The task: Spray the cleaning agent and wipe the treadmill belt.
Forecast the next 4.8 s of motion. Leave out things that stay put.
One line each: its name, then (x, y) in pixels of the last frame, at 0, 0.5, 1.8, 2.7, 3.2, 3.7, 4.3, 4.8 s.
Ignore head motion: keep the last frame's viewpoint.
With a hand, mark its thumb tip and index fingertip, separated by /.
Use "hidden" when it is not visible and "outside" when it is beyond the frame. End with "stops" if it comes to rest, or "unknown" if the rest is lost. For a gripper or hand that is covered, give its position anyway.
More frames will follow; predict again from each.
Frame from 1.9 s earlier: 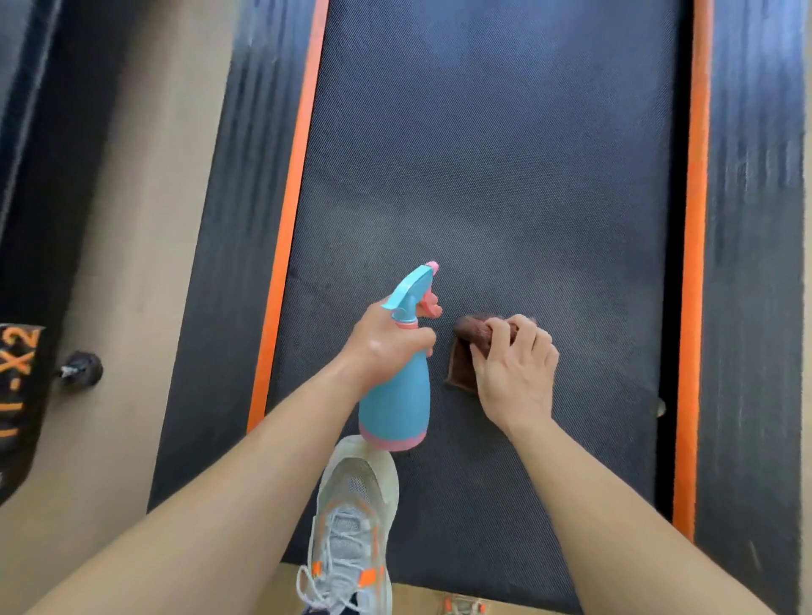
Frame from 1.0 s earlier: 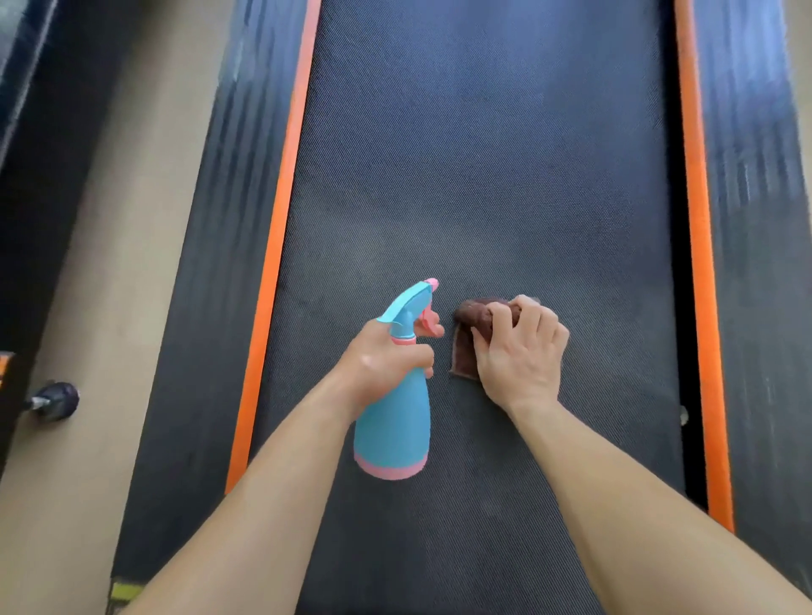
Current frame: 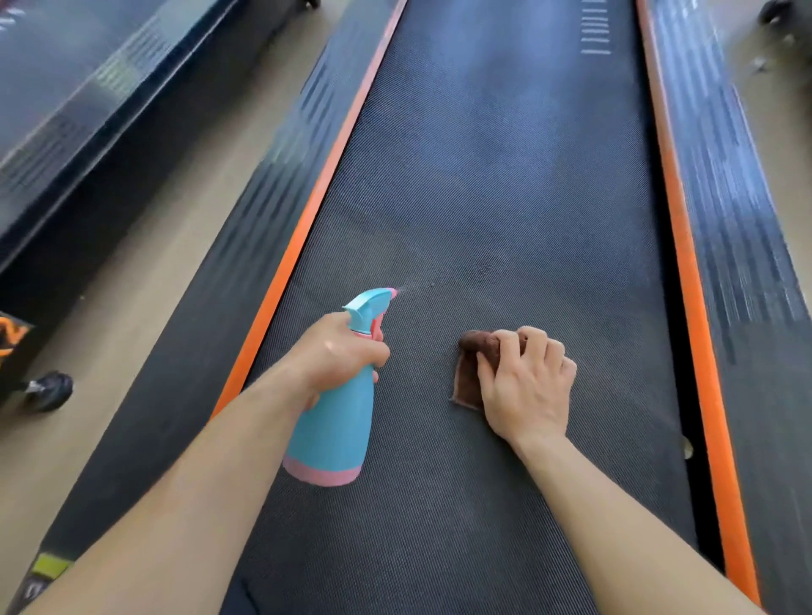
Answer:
blue and pink spray bottle: (343, 398) (331, 379) (308, 338) (322, 416) (285, 442) (272, 448) (241, 403) (234, 380)
brown cleaning cloth: (482, 365) (478, 269) (387, 333) (388, 357) (392, 391) (390, 390) (365, 265) (338, 296)
left hand: (383, 359)/(384, 348) (363, 344)/(378, 316) (335, 306)/(349, 293) (343, 372)/(354, 352) (309, 392)/(313, 374) (296, 399)/(292, 386) (266, 360)/(276, 333) (252, 337)/(257, 317)
right hand: (484, 355)/(504, 345) (477, 254)/(500, 248) (380, 327)/(390, 308) (387, 353)/(405, 341) (392, 382)/(411, 366) (391, 380)/(412, 364) (361, 253)/(382, 241) (329, 289)/(343, 271)

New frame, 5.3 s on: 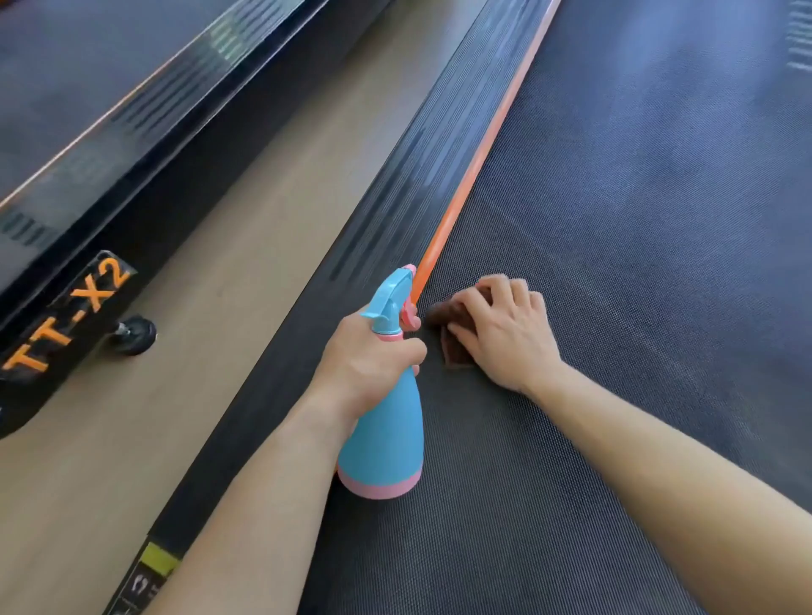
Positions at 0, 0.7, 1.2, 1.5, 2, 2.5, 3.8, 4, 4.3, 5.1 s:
blue and pink spray bottle: (388, 401) (392, 396) (386, 394) (389, 390) (397, 393) (508, 437) (596, 509) (613, 486) (615, 474) (603, 471)
brown cleaning cloth: (459, 328) (459, 258) (466, 252) (447, 337) (450, 382) (572, 461) (681, 502) (702, 440) (718, 393) (720, 506)
left hand: (412, 353)/(423, 327) (417, 345)/(421, 325) (407, 347)/(402, 338) (411, 346)/(404, 338) (421, 346)/(420, 337) (556, 409)/(588, 358) (680, 519)/(673, 469) (694, 483)/(691, 432) (685, 457)/(700, 415) (679, 457)/(683, 422)
right hand: (456, 323)/(470, 302) (455, 251)/(474, 238) (463, 246)/(482, 231) (444, 338)/(451, 313) (448, 383)/(456, 357) (570, 462)/(573, 429) (690, 495)/(727, 496) (710, 426)/(732, 417) (717, 391)/(738, 375) (720, 492)/(721, 457)

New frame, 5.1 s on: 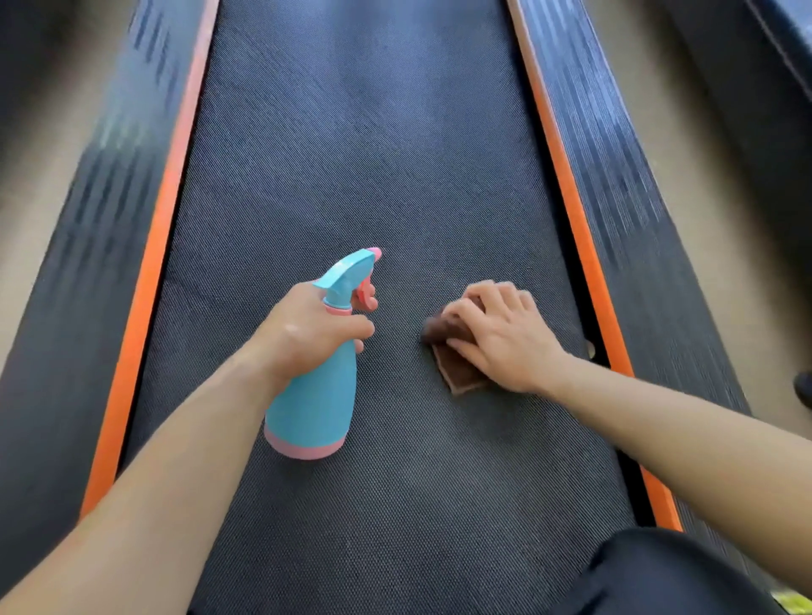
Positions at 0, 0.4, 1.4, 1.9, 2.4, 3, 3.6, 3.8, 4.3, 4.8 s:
blue and pink spray bottle: (324, 370) (357, 370) (376, 372) (368, 359) (365, 375) (325, 426) outside outside outside outside
brown cleaning cloth: (459, 351) (495, 309) (523, 334) (506, 315) (487, 298) (436, 315) (345, 463) (298, 497) (299, 480) (252, 438)
left hand: (373, 331)/(376, 303) (406, 340)/(413, 313) (417, 342)/(431, 304) (407, 327)/(421, 291) (408, 340)/(421, 309) (362, 389)/(368, 345) (215, 586)/(235, 501) outside/(190, 573) outside outside
right hand: (450, 341)/(454, 315) (494, 302)/(508, 284) (527, 315)/(549, 309) (508, 307)/(527, 292) (486, 294)/(506, 277) (435, 310)/(459, 294) (337, 470)/(367, 440) (287, 491)/(326, 457) (287, 479)/(319, 443) (241, 435)/(271, 402)

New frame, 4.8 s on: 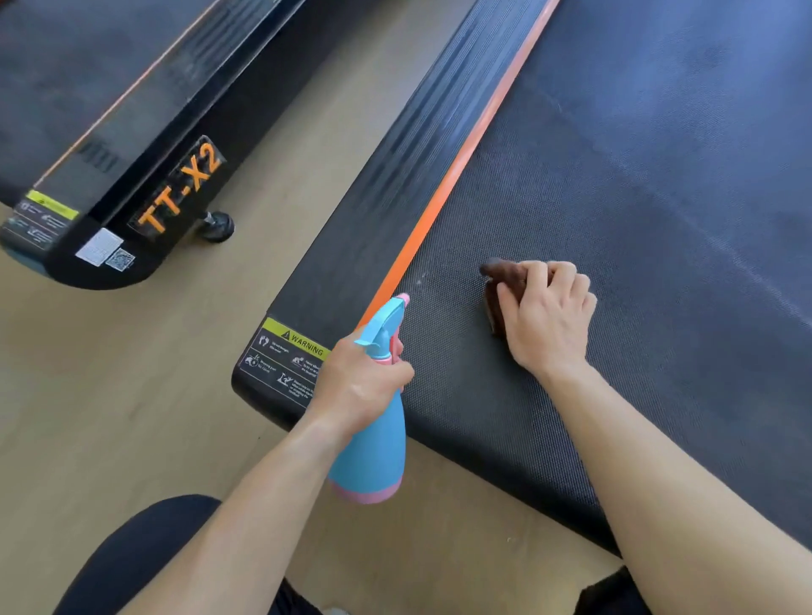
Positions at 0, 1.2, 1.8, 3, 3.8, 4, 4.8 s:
blue and pink spray bottle: (381, 416) (370, 360) (382, 352) (344, 472) (342, 537) (340, 537) (316, 469)
brown cleaning cloth: (505, 294) (449, 278) (471, 266) (447, 331) (444, 427) (446, 428) (408, 370)
left hand: (402, 367)/(406, 354) (394, 323)/(398, 306) (407, 320)/(410, 311) (373, 435)/(385, 402) (363, 492)/(372, 463) (364, 496)/(378, 459) (335, 427)/(339, 402)
right hand: (504, 286)/(529, 276) (446, 264)/(464, 248) (467, 252)/(488, 236) (448, 325)/(469, 307) (448, 424)/(465, 399) (448, 426)/(467, 399) (413, 370)/(430, 349)

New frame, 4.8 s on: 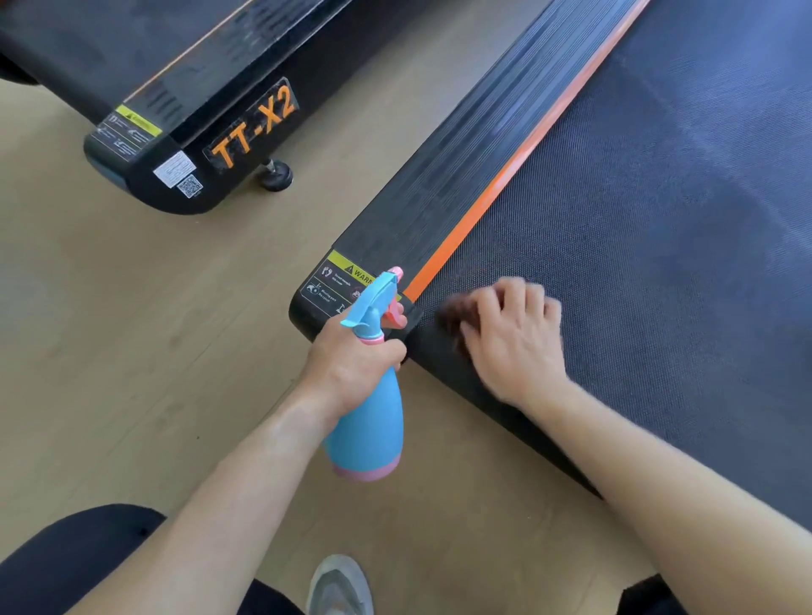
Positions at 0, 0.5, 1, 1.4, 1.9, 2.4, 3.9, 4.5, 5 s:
blue and pink spray bottle: (372, 393) (375, 361) (367, 355) (380, 359) (478, 343) (596, 409) (532, 370) (553, 361) (539, 350)
brown cleaning cloth: (464, 322) (449, 302) (439, 313) (469, 293) (542, 328) (697, 444) (736, 310) (719, 323) (671, 298)
left hand: (395, 357)/(402, 333) (394, 323)/(405, 293) (386, 314)/(396, 285) (403, 321)/(406, 310) (519, 313)/(530, 291) (658, 399)/(677, 384) (584, 353)/(599, 327) (596, 335)/(618, 317) (588, 326)/(601, 307)
right hand: (471, 322)/(490, 306) (457, 300)/(478, 287) (448, 309)/(466, 292) (472, 281)/(491, 267) (554, 325)/(576, 310) (713, 441)/(752, 445) (744, 302)/(775, 305) (724, 319)/(757, 319) (676, 297)/(704, 294)

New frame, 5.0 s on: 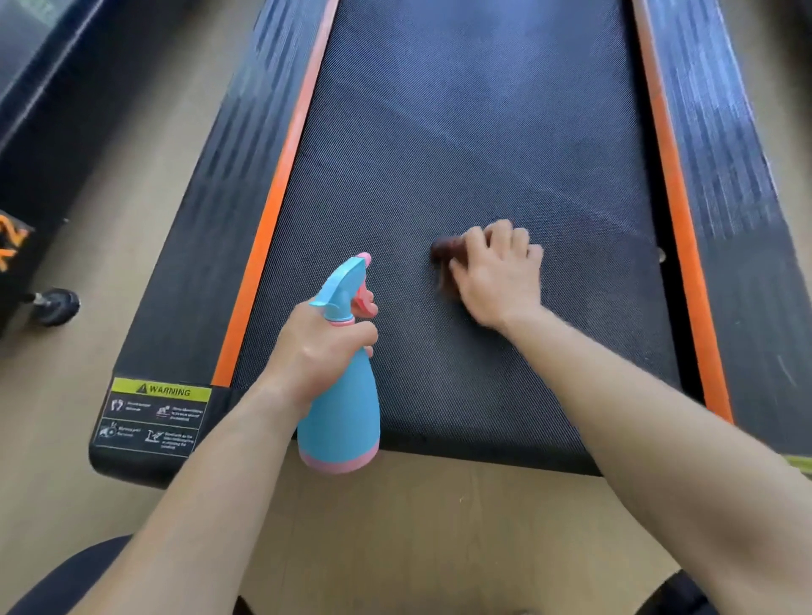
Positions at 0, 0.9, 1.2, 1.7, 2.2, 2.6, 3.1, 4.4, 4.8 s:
blue and pink spray bottle: (344, 380) (328, 387) (325, 383) (345, 376) (443, 387) (490, 438) (499, 457) (504, 365) (505, 366)
brown cleaning cloth: (454, 264) (410, 353) (424, 246) (424, 277) (547, 360) (581, 449) (612, 467) (597, 261) (583, 266)
left hand: (373, 336)/(379, 313) (358, 340)/(361, 319) (355, 339)/(359, 311) (368, 334)/(364, 330) (480, 352)/(495, 331) (541, 412)/(553, 383) (557, 436)/(560, 413) (539, 326)/(563, 292) (544, 332)/(570, 295)
right hand: (455, 263)/(475, 249) (402, 342)/(407, 314) (423, 242)/(441, 224) (424, 267)/(441, 249) (549, 357)/(567, 338) (579, 430)/(600, 410) (621, 451)/(634, 439) (595, 258)/(616, 247) (582, 255)/(601, 243)

